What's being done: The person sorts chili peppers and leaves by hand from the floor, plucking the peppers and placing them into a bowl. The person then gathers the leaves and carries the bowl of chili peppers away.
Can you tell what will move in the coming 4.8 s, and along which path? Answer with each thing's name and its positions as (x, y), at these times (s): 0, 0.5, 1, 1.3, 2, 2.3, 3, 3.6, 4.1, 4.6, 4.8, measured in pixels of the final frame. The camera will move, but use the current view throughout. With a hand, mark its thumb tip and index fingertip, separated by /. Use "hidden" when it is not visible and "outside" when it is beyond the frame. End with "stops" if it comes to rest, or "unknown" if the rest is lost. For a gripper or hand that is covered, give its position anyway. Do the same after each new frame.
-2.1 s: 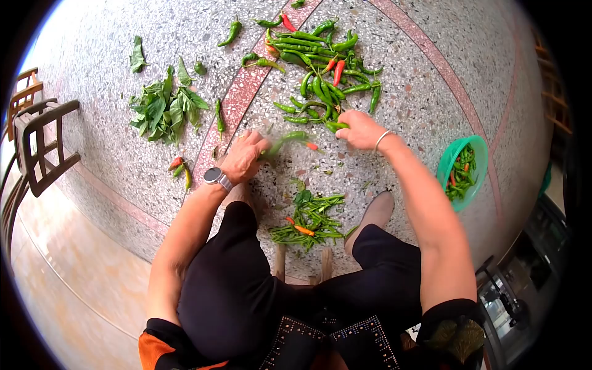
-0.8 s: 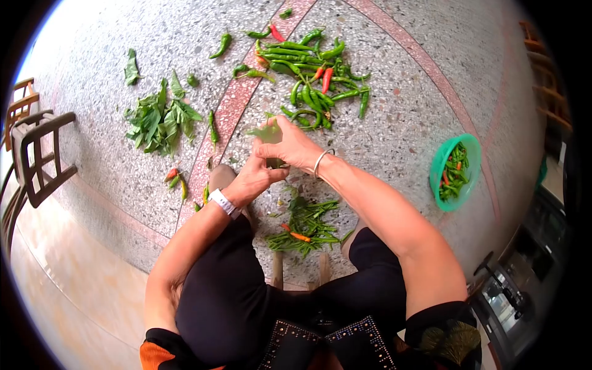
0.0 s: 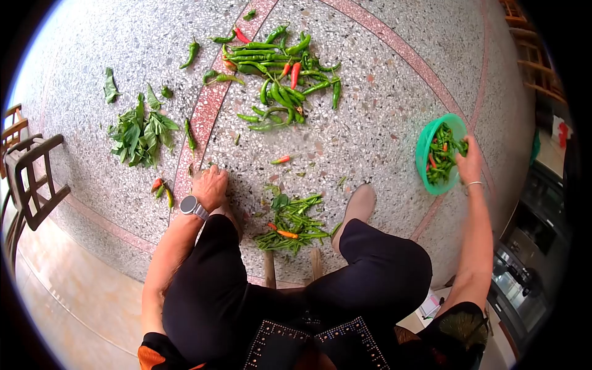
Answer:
bunch of green chili peppers: (329, 89) (329, 89) (329, 89) (329, 85) (335, 75) (304, 88) (309, 114) (451, 150) hidden hidden hidden
pile of green and red chili peppers: (278, 74) (278, 74) (278, 74) (278, 74) (278, 74) (278, 74) (278, 74) (278, 74) (278, 74) (287, 98) (291, 112)
left hand: (218, 187)/(217, 180) (211, 201)/(209, 179) (211, 201)/(210, 179) (210, 201)/(209, 179) (211, 200)/(209, 178) (211, 202)/(208, 179) (210, 201)/(209, 179) (206, 146)/(205, 142) (222, 58)/(193, 33) (282, 105)/(267, 68) (267, 108)/(262, 86)
right hand: (459, 154)/(463, 139) (301, 162)/(300, 153) (316, 129)/(317, 125) (323, 83)/(349, 81) (324, 81)/(332, 78) (295, 100)/(304, 88) (316, 119)/(319, 111) (446, 157)/(450, 153) (411, 110)/(410, 97) (297, 98)/(296, 69) (325, 118)/(317, 93)

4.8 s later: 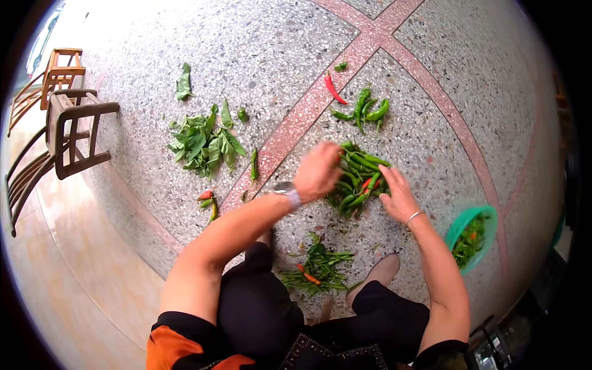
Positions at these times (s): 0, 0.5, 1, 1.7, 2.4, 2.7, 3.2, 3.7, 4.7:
long red chili pepper: (332, 90) (332, 90) (332, 90) (313, 166) (310, 169) (296, 179) (281, 179) (279, 177) (287, 173)
small stubby green pepper: (242, 115) (256, 118) hidden hidden hidden hidden hidden hidden hidden
bunch of green chili peppers: (368, 109) (359, 107) (343, 141) (363, 145) (363, 145) (363, 145) (355, 138) (337, 139) (354, 162)
left hand: (338, 171)/(340, 148) (254, 125)/(258, 111) (310, 156)/(305, 157) (313, 163)/(311, 167) (323, 164)/(330, 162) (315, 176)/(316, 178) (301, 181)/(297, 183) (299, 178)/(294, 180) (310, 171)/(314, 170)
right hand: (383, 192)/(383, 167) (360, 113)/(364, 92) (349, 139)/(353, 130) (337, 183)/(331, 175) (344, 170)/(344, 167) (330, 171)/(326, 164) (361, 143)/(364, 140) (350, 148)/(352, 141) (330, 161)/(332, 161)

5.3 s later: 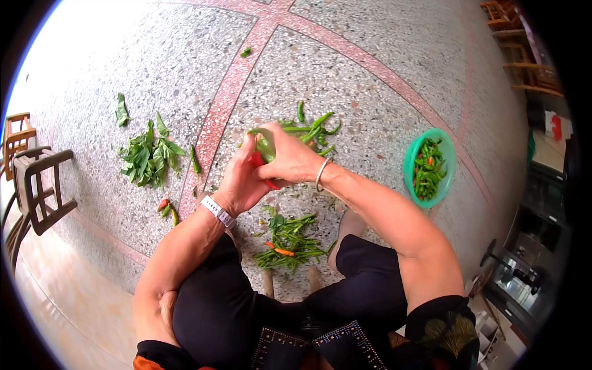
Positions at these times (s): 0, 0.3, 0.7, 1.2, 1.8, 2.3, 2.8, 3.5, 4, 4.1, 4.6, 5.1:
long red chili pepper: (263, 170) (303, 186) (438, 178) (430, 191) stops
bunch of green chili peppers: (265, 145) (312, 182) (445, 174) hidden hidden hidden hidden hidden hidden hidden hidden hidden
bunch of green chili peppers: hidden hidden hidden hidden hidden (328, 143) (325, 106) (294, 131) (292, 125) (285, 130) (241, 155) (232, 157)
long green chili pepper: hidden hidden hidden hidden hidden hidden hidden (318, 99) (318, 99) (318, 99) (318, 99) (304, 103)
left hand: (249, 134)/(284, 137) (292, 175)/(308, 170) (269, 200)/(271, 191) (226, 202)/(225, 200) (239, 171)/(242, 167) (249, 139)/(248, 129) (230, 139)/(230, 135) (239, 159)/(239, 157) (249, 156)/(250, 153) (255, 151)/(258, 147) (253, 150)/(253, 148) (237, 156)/(237, 149)
right hand: (261, 173)/(261, 130) (303, 195)/(296, 157) (436, 182)/(451, 166) (384, 146)/(384, 144) (327, 122)/(328, 116) (330, 147)/(331, 138) (320, 108)/(325, 105) (297, 133)/(294, 127) (287, 134)/(288, 133) (281, 140)/(281, 139) (260, 162)/(247, 157) (325, 122)/(329, 111)

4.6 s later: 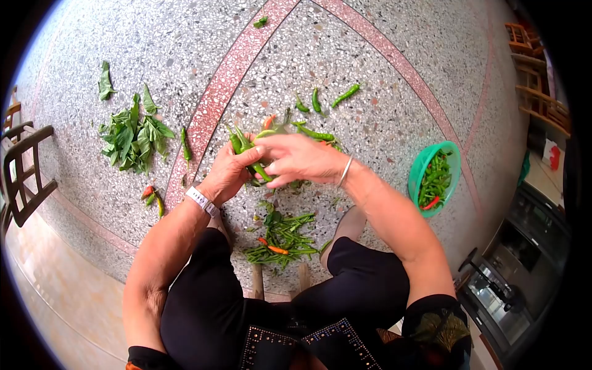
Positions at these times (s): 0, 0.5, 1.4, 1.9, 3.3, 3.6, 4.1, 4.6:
bunch of green chili peppers: (246, 152) (233, 151) (210, 151) (216, 152) (405, 205) (437, 199) hidden hidden
long green chili pepper: (346, 94) (328, 96) (296, 100) (315, 97) hidden hidden hidden hidden
left hand: (262, 147)/(260, 142) (240, 150)/(240, 141) (210, 154)/(227, 136) (214, 150)/(225, 140) (409, 213)/(404, 207) (397, 230)/(388, 217) (248, 193)/(240, 185) (269, 177)/(254, 161)
right hand: (271, 167)/(254, 155) (342, 116)/(348, 105) (297, 107)/(303, 98) (310, 106)/(314, 110) (395, 217)/(394, 202) (428, 205)/(429, 202) (418, 179)/(418, 171) (317, 186)/(306, 173)

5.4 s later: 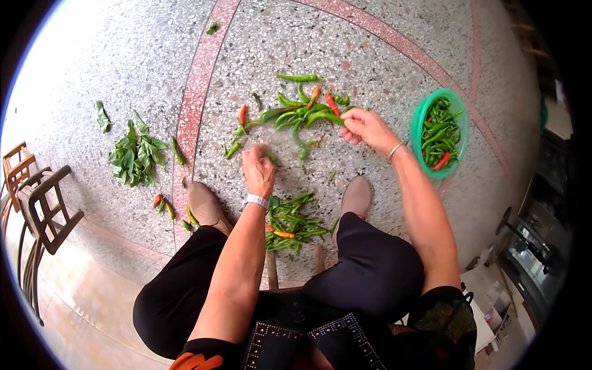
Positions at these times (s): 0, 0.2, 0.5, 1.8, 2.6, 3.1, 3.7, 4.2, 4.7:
bunch of green chili peppers: (324, 116) (322, 109) (303, 109) (248, 153) (248, 152) (251, 152) (278, 145) (284, 149) (288, 143)
long green chili pepper: (299, 78) (299, 78) (299, 78) (299, 78) (287, 102) (295, 99) hidden hidden hidden
left hand: (264, 157)/(263, 147) (263, 160)/(265, 148) (261, 159)/(259, 152) (237, 138)/(237, 138) (240, 137)/(239, 139) (244, 136)/(243, 138) (277, 135)/(279, 132) (282, 138)/(279, 131) (297, 139)/(295, 132)
right hand: (346, 125)/(342, 123) (330, 113)/(329, 105) (317, 113)/(313, 106) (274, 117)/(273, 112) (300, 105)/(296, 100) (304, 105)/(303, 99) (284, 138)/(295, 134) (298, 153)/(296, 150) (296, 158)/(303, 142)

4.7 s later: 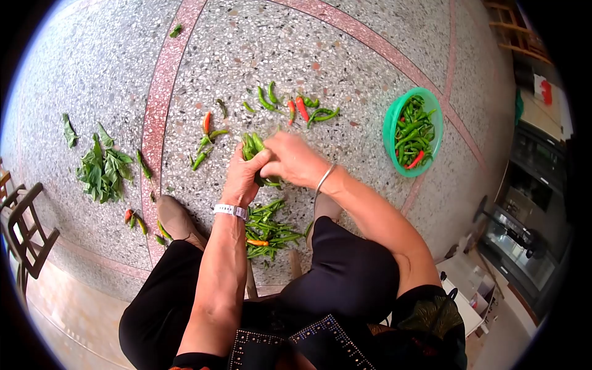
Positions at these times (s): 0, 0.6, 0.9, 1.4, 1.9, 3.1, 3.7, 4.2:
bunch of green chili peppers: (255, 154) (244, 158) (257, 160) (279, 165) (291, 168) (309, 164) (353, 154) (434, 133)
left hand: (264, 149)/(262, 140) (242, 143)/(241, 138) (259, 146)/(259, 137) (287, 157)/(283, 143) (300, 156)/(297, 146) (319, 166)/(319, 157) (346, 170)/(341, 154) (255, 151)/(252, 144)
right hand: (264, 169)/(271, 152) (316, 134)/(316, 130) (312, 138)/(301, 137) (311, 160)/(313, 150) (328, 148)/(322, 152) (306, 191)/(316, 152) (344, 172)/(353, 152) (430, 140)/(445, 136)

